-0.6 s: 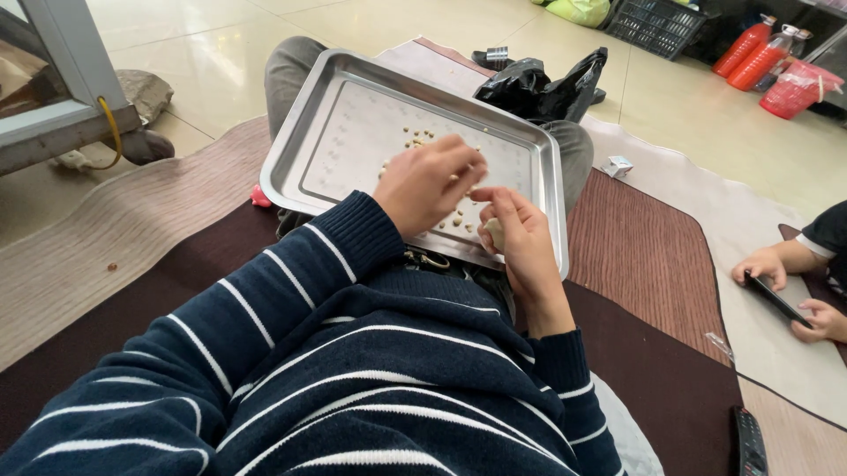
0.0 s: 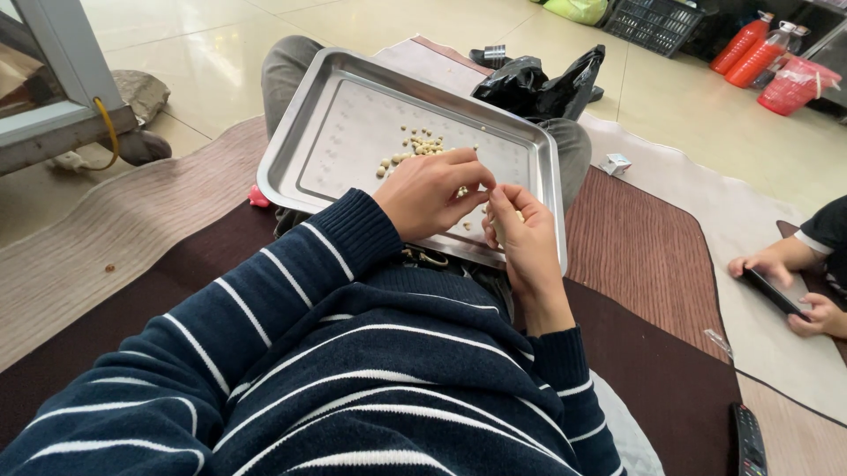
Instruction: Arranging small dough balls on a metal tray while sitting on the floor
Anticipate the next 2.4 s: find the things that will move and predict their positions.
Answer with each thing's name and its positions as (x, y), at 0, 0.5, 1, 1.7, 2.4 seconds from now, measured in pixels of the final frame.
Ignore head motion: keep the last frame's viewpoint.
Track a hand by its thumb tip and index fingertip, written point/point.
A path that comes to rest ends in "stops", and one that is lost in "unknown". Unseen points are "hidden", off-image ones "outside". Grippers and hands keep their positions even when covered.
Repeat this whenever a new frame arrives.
left hand: (486, 194)/(483, 190) (484, 191)/(474, 187) (481, 176)/(467, 179) (483, 182)/(461, 185) (479, 185)/(490, 171)
right hand: (496, 189)/(487, 194) (493, 193)/(486, 202) (514, 181)/(501, 204) (510, 185)/(495, 210) (491, 190)/(484, 199)

